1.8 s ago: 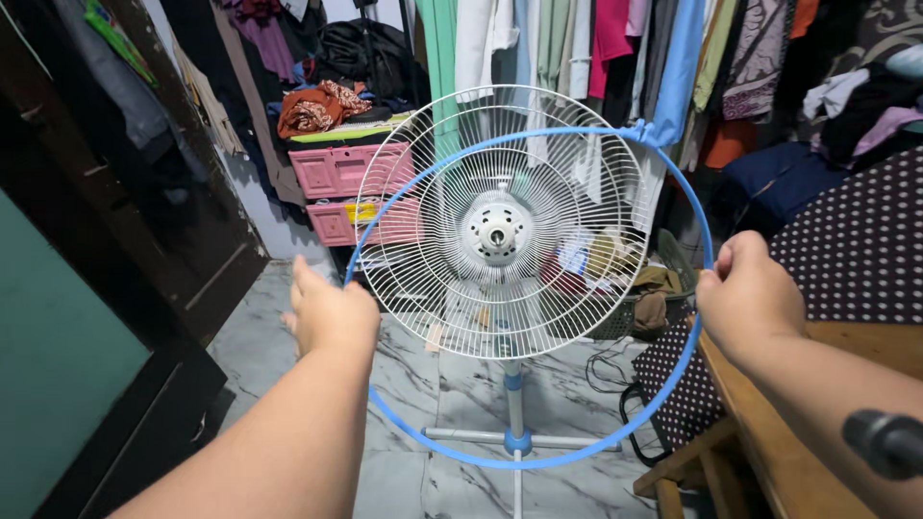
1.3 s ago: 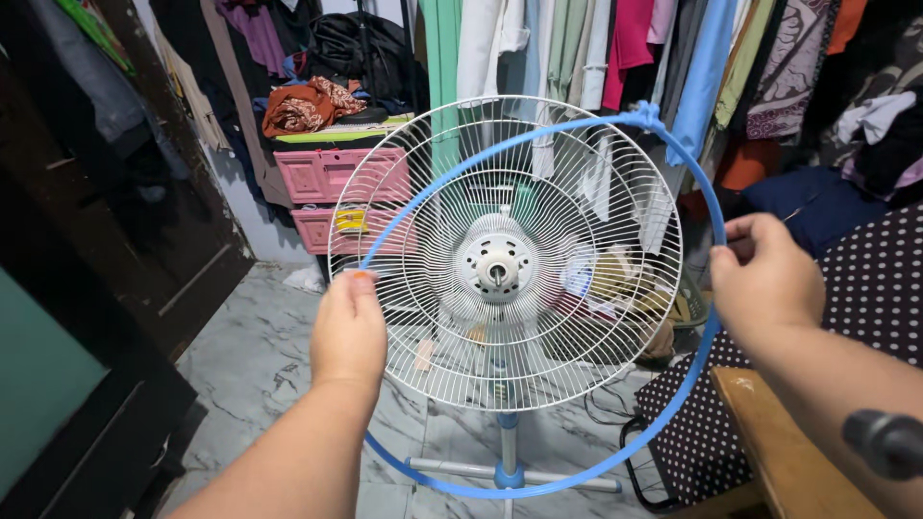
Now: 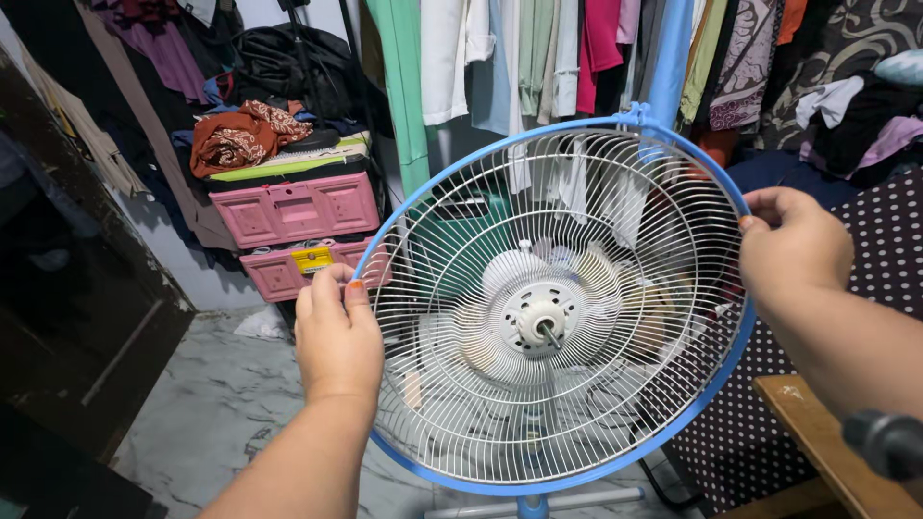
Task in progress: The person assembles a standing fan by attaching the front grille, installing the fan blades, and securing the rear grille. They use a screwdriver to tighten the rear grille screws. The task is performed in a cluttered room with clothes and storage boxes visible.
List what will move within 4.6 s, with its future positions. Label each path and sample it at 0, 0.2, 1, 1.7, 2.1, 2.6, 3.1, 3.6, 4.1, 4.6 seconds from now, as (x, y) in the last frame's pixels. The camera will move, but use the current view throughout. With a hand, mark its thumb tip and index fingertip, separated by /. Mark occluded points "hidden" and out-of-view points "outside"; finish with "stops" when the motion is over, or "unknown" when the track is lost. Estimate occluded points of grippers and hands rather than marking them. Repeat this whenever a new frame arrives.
blue plastic fan rim ring: (552, 306) (552, 309) (550, 280) (551, 248) (546, 253) (532, 257) (527, 264) (516, 263) (511, 263) (528, 261)
left hand: (357, 283)/(349, 276) (360, 289)/(352, 280) (357, 364)/(340, 346) (435, 432)/(421, 419) (423, 435)/(416, 424) (442, 453)/(427, 430) (444, 451)/(429, 430) (472, 455)/(464, 432) (471, 453)/(471, 434) (439, 445)/(432, 435)
right hand: (749, 219)/(745, 211) (746, 227)/(740, 214) (733, 308)/(731, 305) (672, 385)/(667, 377) (671, 387)/(666, 380) (644, 399)/(642, 381) (642, 399)/(638, 374) (604, 420)/(596, 410) (598, 416)/(589, 417) (637, 397)/(632, 398)

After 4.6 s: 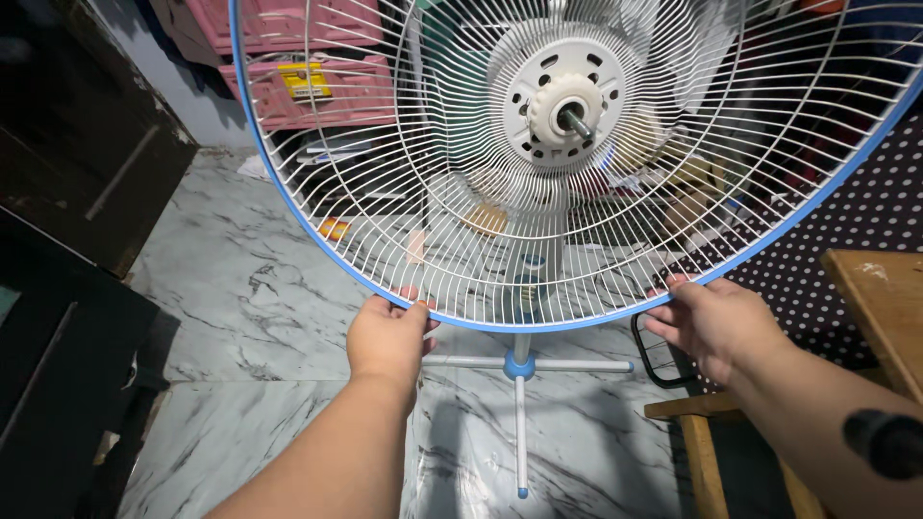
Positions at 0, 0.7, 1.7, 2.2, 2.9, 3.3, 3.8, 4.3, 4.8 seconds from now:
blue plastic fan rim ring: (577, 79) (607, 61) (727, 24) (720, 38) (721, 38) (726, 30) outside outside hidden
left hand: (425, 302)/(418, 292) (385, 283)/(350, 288) outside outside outside outside outside outside outside
right hand: (674, 281)/(667, 282) (768, 215)/(759, 215) outside outside outside outside outside outside outside

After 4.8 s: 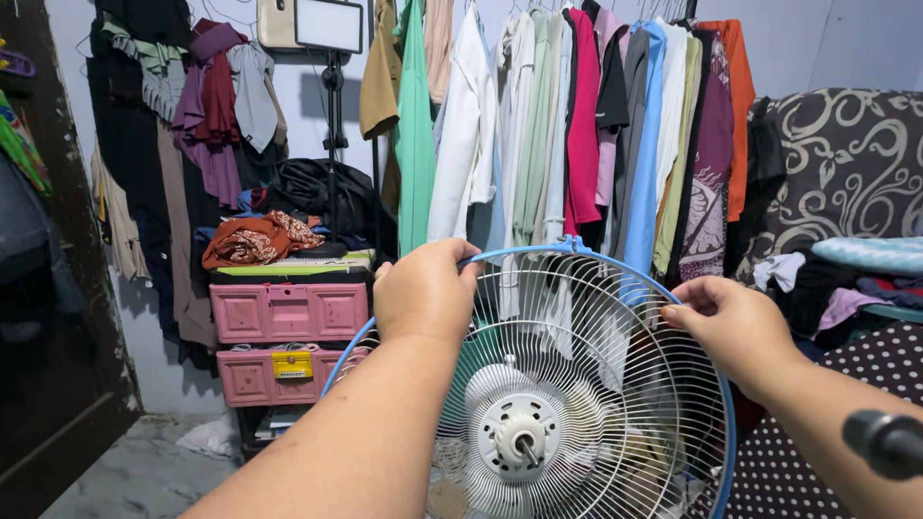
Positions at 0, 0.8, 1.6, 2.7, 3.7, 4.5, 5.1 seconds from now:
blue plastic fan rim ring: (524, 415) (511, 420) (533, 407) (567, 423) stops
left hand: (477, 264)/(472, 262) (481, 265)/(475, 258) (422, 357)/(376, 292) (543, 447)/(512, 358) outside outside outside
right hand: (668, 316)/(674, 306) (683, 322)/(680, 312) (708, 436)/(696, 428) (786, 463)/(782, 435) outside outside outside

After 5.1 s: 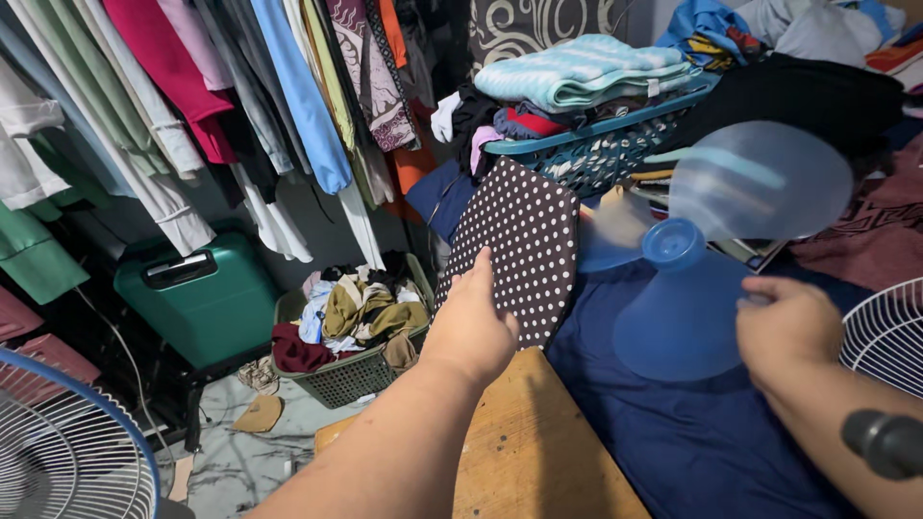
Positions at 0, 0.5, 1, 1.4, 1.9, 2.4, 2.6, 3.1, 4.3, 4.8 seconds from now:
blue plastic fan rim ring: (43, 454) (43, 454) (43, 454) (43, 454) (43, 454) (43, 454) (43, 454) (93, 375) outside outside
standing fan with white rear grille: (22, 476) (22, 476) (22, 476) (22, 476) (22, 476) (22, 476) (22, 476) outside outside outside
translucent blue three-blade fan propeller: (672, 244) (735, 224) (389, 348) outside outside outside outside outside outside outside
left hand: (506, 317)/(477, 244) (512, 314)/(484, 233) (292, 398)/(270, 323) outside outside outside outside outside outside outside
right hand: (752, 304)/(749, 286) (895, 219)/(868, 200) (591, 204)/(566, 187) (59, 334)/(73, 331) outside outside outside outside outside outside

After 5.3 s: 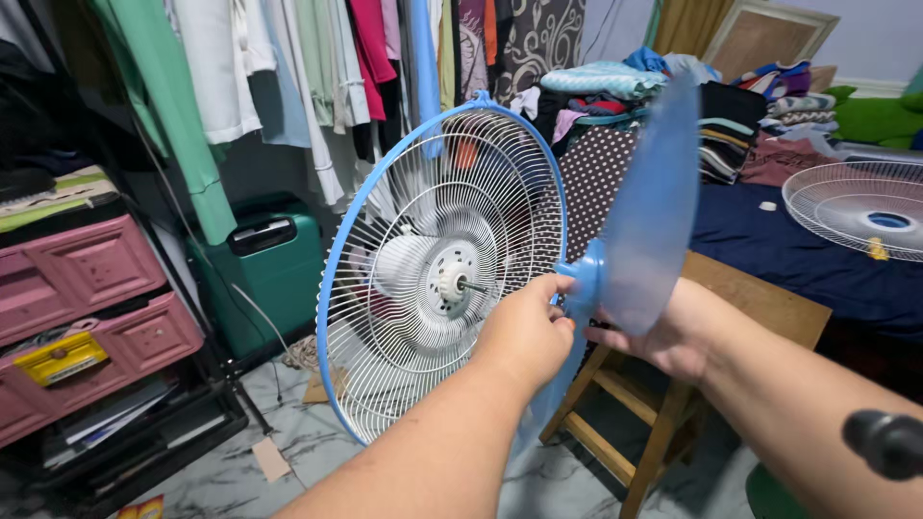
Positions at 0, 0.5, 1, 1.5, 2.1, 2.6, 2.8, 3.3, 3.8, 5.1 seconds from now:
blue plastic fan rim ring: (444, 281) (444, 281) (444, 281) (456, 294) (453, 293) (455, 285) (461, 283) (462, 279) (454, 280) (471, 295)
standing fan with white rear grille: (451, 280) (451, 280) (451, 280) (450, 290) (445, 285) (452, 271) (459, 271) (457, 269) (452, 279) (471, 289)
translucent blue three-blade fan propeller: (587, 283) (563, 309) (513, 301) (470, 300) (444, 294) (455, 284) (454, 283) (457, 279) (452, 281) (499, 291)
left hand: (566, 327)/(567, 289) (408, 120)/(422, 82) (358, 225)/(379, 238) (392, 241)/(410, 248) (388, 245)/(409, 256) (398, 246)/(406, 251) (404, 249)/(410, 251) (410, 258)/(409, 256) (436, 255)/(429, 248) (352, 178)/(370, 194)
right hand: (605, 268)/(584, 272) (591, 293)/(578, 288) (547, 304)/(547, 292) (515, 305)/(515, 290) (479, 307)/(508, 277) (480, 310)/(513, 269) (477, 309)/(507, 269) (478, 304)/(505, 264) (477, 309)/(501, 264) (498, 318)/(517, 260)

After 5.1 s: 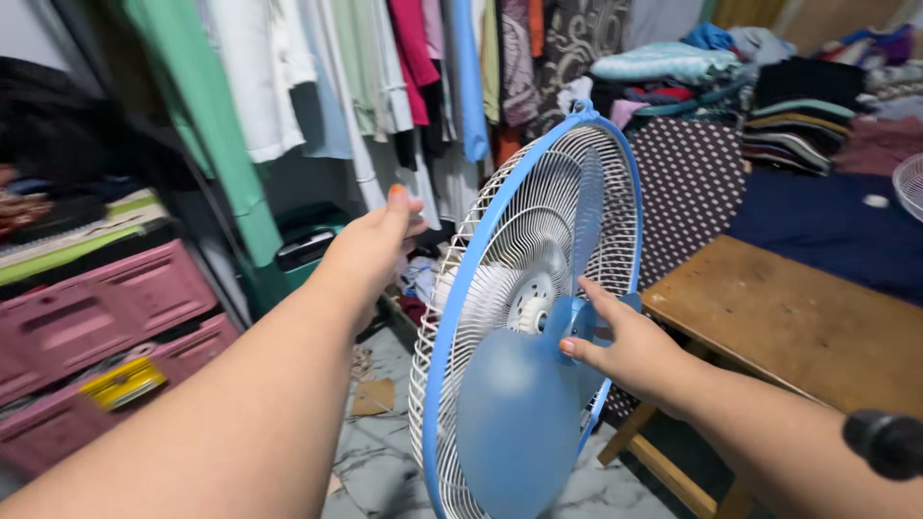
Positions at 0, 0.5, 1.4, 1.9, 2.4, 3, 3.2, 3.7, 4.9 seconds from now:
blue plastic fan rim ring: (531, 317) (528, 309) (587, 291) stops
standing fan with white rear grille: (531, 311) (520, 299) (476, 303) stops
translucent blue three-blade fan propeller: (573, 327) (556, 318) stops
small white blade cap nut: (875, 200) (875, 200) (875, 200) (875, 200) (875, 200) (875, 200) (875, 200) (842, 224) (800, 183)
left hand: (402, 195)/(419, 209) (466, 233)/(438, 172) (624, 327)/(609, 271) (690, 333)/(661, 276) (785, 251)/(760, 208) (839, 198)/(818, 169) (819, 205)/(799, 177) (775, 220)/(757, 197) (757, 211)/(745, 188)
right hand: (562, 346)/(582, 277) (562, 355)/(569, 284) (658, 347)/(624, 293) (716, 342)/(678, 303) (806, 283)/(780, 256) (862, 248)/(856, 220) (845, 256)/(846, 223) (818, 253)/(818, 224) (778, 200)/(770, 185)

